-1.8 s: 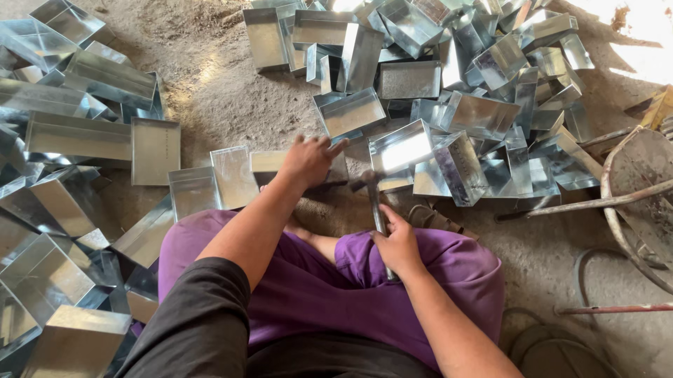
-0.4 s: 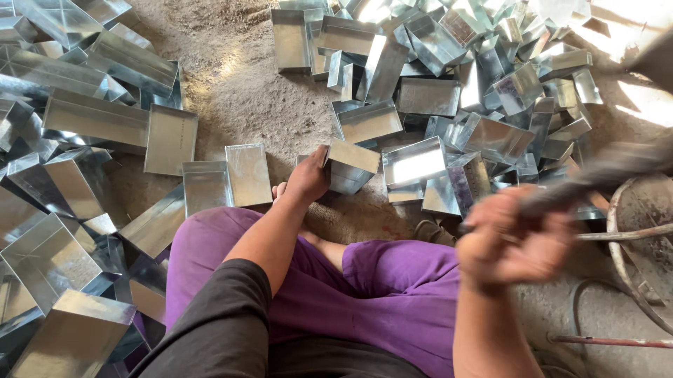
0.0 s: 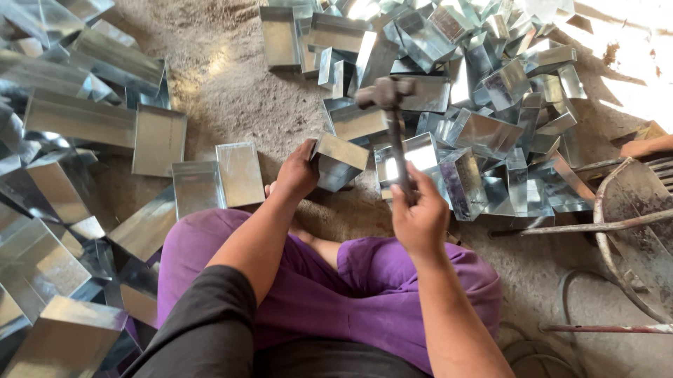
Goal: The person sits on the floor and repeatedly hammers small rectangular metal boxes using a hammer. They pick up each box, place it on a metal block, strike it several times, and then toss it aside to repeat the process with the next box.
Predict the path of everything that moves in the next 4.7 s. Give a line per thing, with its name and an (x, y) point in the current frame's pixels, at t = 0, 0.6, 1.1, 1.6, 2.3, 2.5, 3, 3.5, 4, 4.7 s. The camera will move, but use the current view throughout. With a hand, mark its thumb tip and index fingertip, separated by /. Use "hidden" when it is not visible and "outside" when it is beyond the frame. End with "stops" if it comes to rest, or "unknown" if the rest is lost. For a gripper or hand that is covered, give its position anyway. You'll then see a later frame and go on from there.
ball-peen hammer: (395, 136) (383, 173) (380, 184) (376, 187) (411, 173) (382, 170) (593, 189) (405, 159) (440, 150) (386, 161)
rectangular sheet-metal box: (339, 163) (314, 164) (315, 168) (313, 161) (297, 175) (296, 174) (326, 137) (328, 138) (301, 169) (290, 170)
left hand: (316, 157)/(316, 141) (314, 157)/(322, 151) (311, 153)/(315, 151) (318, 195)/(317, 135) (303, 171)/(279, 149) (306, 175)/(278, 144) (330, 174)/(302, 122) (332, 173)/(303, 121) (302, 166)/(289, 141) (288, 163)/(278, 157)
right hand: (396, 187)/(406, 164) (390, 207)/(396, 188) (387, 213)/(393, 191) (390, 216)/(395, 199) (407, 209)/(419, 200) (386, 205)/(395, 189) (518, 213)/(552, 194) (409, 205)/(420, 187) (431, 197)/(442, 178) (386, 200)/(397, 185)

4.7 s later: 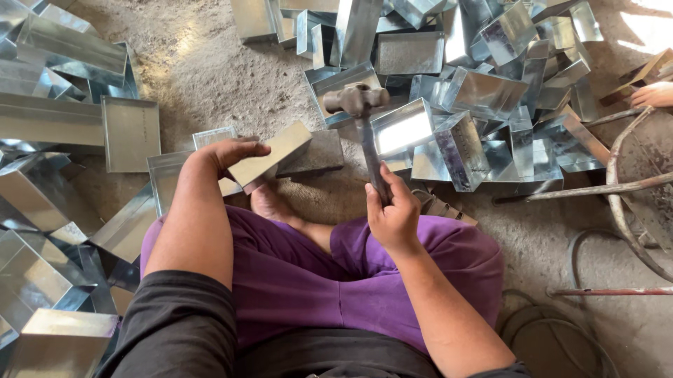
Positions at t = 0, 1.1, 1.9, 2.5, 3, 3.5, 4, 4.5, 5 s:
ball-peen hammer: (368, 142) (349, 170) (376, 174) (447, 128) (523, 130) (416, 97) (387, 123) (356, 158) (368, 160)
rectangular sheet-metal box: (271, 155) (284, 140) (288, 147) (297, 146) (332, 145) (331, 145) (317, 150) (290, 143) (293, 157)
left hand: (267, 150)/(258, 142) (305, 171)/(284, 110) (266, 146)/(265, 126) (295, 129)/(295, 124) (310, 141)/(307, 130) (309, 141)/(306, 129) (297, 132)/(301, 125) (290, 136)/(298, 133) (291, 139)/(299, 138)
right hand: (371, 184)/(382, 167) (364, 195)/(366, 176) (374, 198)/(381, 180) (427, 186)/(440, 171) (430, 170)/(446, 159) (403, 174)/(423, 149) (388, 179)/(403, 154) (367, 188)/(374, 172) (375, 190)/(383, 174)

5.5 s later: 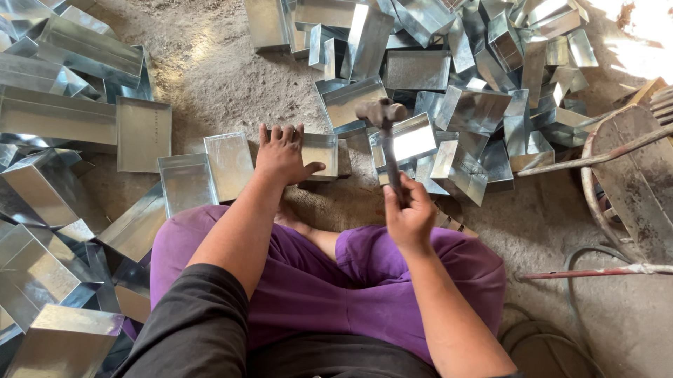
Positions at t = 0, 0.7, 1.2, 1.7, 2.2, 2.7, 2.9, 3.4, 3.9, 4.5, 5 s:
ball-peen hammer: (388, 150) (449, 129) (359, 168) (579, 162) (366, 156) (373, 174) (377, 171) (526, 92) (353, 145) (418, 151) (406, 180)
rectangular sheet-metal box: (302, 155) (299, 144) (297, 143) (285, 159) (283, 164) (313, 170) (312, 168) (351, 146) (358, 145) (346, 147) (305, 179)
left hand: (326, 168)/(298, 121) (309, 175)/(296, 113) (304, 173)/(291, 111) (298, 153)/(265, 130) (296, 157)/(268, 133) (317, 159)/(287, 117) (301, 148)/(295, 147) (327, 147)/(324, 127) (328, 144)/(329, 135) (323, 147)/(315, 129) (318, 164)/(326, 157)
right hand: (387, 189)/(395, 180) (432, 181)/(444, 169) (371, 194)/(377, 180) (490, 203)/(505, 186) (375, 192)/(382, 179) (379, 201)/(385, 188) (384, 199)/(392, 184) (481, 177)/(517, 147) (367, 181)/(369, 159) (407, 186)/(417, 166) (400, 201)/(404, 195)

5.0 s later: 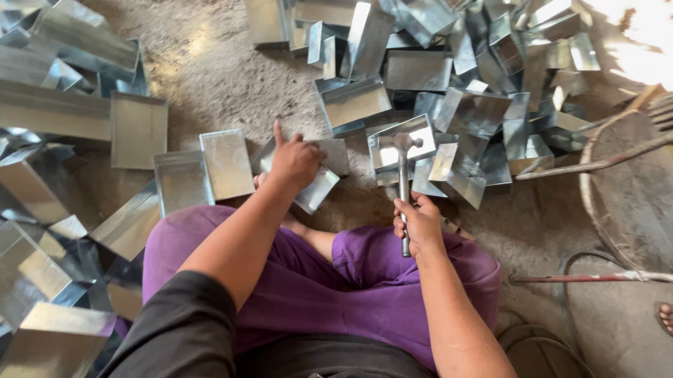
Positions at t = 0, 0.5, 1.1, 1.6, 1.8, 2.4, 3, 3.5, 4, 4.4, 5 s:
ball-peen hammer: (404, 181) (377, 161) (363, 179) (354, 208) (353, 206) (348, 186) (348, 186) (348, 186) (348, 186) (346, 193) (383, 145)
rectangular sheet-metal box: (303, 178) (303, 142) (296, 141) (343, 159) (476, 68) (413, 64) stops
rectangular sheet-metal box: (183, 181) (183, 181) (183, 181) (183, 181) (183, 181) (183, 181) (183, 181) (183, 181) (161, 159) (260, 136) (292, 150)
left hand: (317, 164)/(324, 157) (279, 142)/(280, 138) (274, 142)/(273, 135) (343, 150)/(345, 126) (473, 113)/(462, 111) (203, 156)/(204, 150) (165, 181)/(155, 189) (163, 179)/(151, 186) (142, 176)/(131, 165) (238, 112)/(243, 101) (285, 136)/(290, 131)
right hand: (397, 201)/(401, 196) (384, 204)/(391, 188) (371, 213)/(378, 198) (355, 219)/(364, 199) (357, 222)/(362, 204) (425, 188)/(411, 175) (248, 151)/(238, 166) (247, 155)/(226, 162) (243, 169)/(239, 175) (338, 197)/(338, 192) (379, 168)/(391, 157)

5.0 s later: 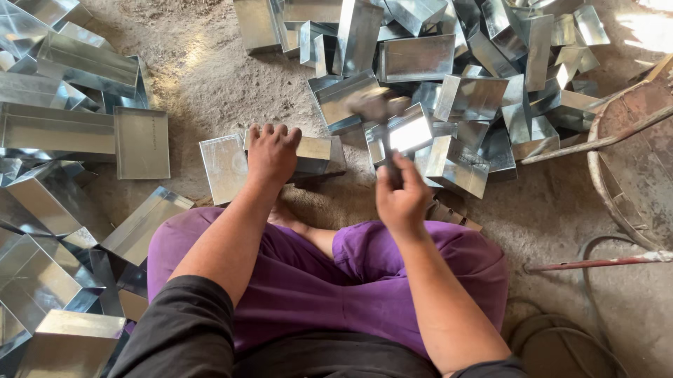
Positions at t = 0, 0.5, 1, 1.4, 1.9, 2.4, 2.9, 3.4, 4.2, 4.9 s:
ball-peen hammer: (386, 142) (451, 118) (334, 116) (447, 128) (368, 154) (374, 159) (377, 158) (403, 150) (357, 168) (374, 160)
rectangular sheet-metal box: (297, 153) (326, 150) (328, 144) (308, 157) (302, 156) (299, 157) (291, 155) (284, 173) (284, 163) (305, 132)
left hand: (289, 140)/(294, 134) (301, 149)/(300, 137) (302, 149)/(299, 135) (296, 144)/(305, 140) (287, 149)/(296, 141) (288, 137)/(292, 133) (299, 188)/(284, 123) (293, 176)/(268, 129) (293, 181)/(261, 130) (312, 167)/(281, 111)
right hand: (382, 166)/(393, 154) (432, 157)/(461, 128) (345, 149)/(344, 119) (430, 169)/(449, 150) (369, 180)/(374, 162) (378, 187)/(386, 167) (378, 182)/(385, 170) (399, 179)/(410, 162) (360, 190)/(368, 175) (380, 182)/(387, 162)

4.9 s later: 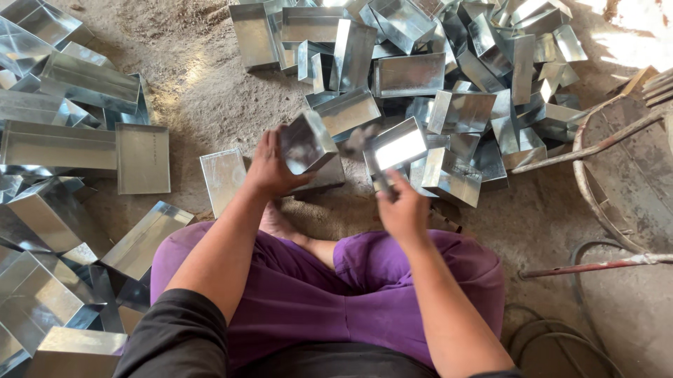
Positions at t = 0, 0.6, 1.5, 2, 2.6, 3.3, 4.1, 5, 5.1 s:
ball-peen hammer: (373, 168) (358, 171) (374, 170) (368, 199) (368, 189) (392, 172) (401, 148) (491, 162) (363, 174)
rectangular sheet-metal box: (306, 142) (310, 137) (305, 138) (292, 165) (278, 168) (298, 164) stops
left hand: (313, 176)/(283, 122) (318, 172)/(281, 120) (313, 172)/(279, 119) (318, 180)/(283, 138) (275, 165)/(257, 121) (296, 162)/(301, 152) (296, 159)/(302, 154) stops
right hand: (380, 190)/(386, 170) (367, 197)/(366, 166) (375, 196)/(383, 176) (362, 203)/(371, 189) (361, 197)/(371, 183) (391, 191)/(400, 174) (394, 186)/(407, 169) (453, 178)/(463, 173) (372, 187)/(382, 173)

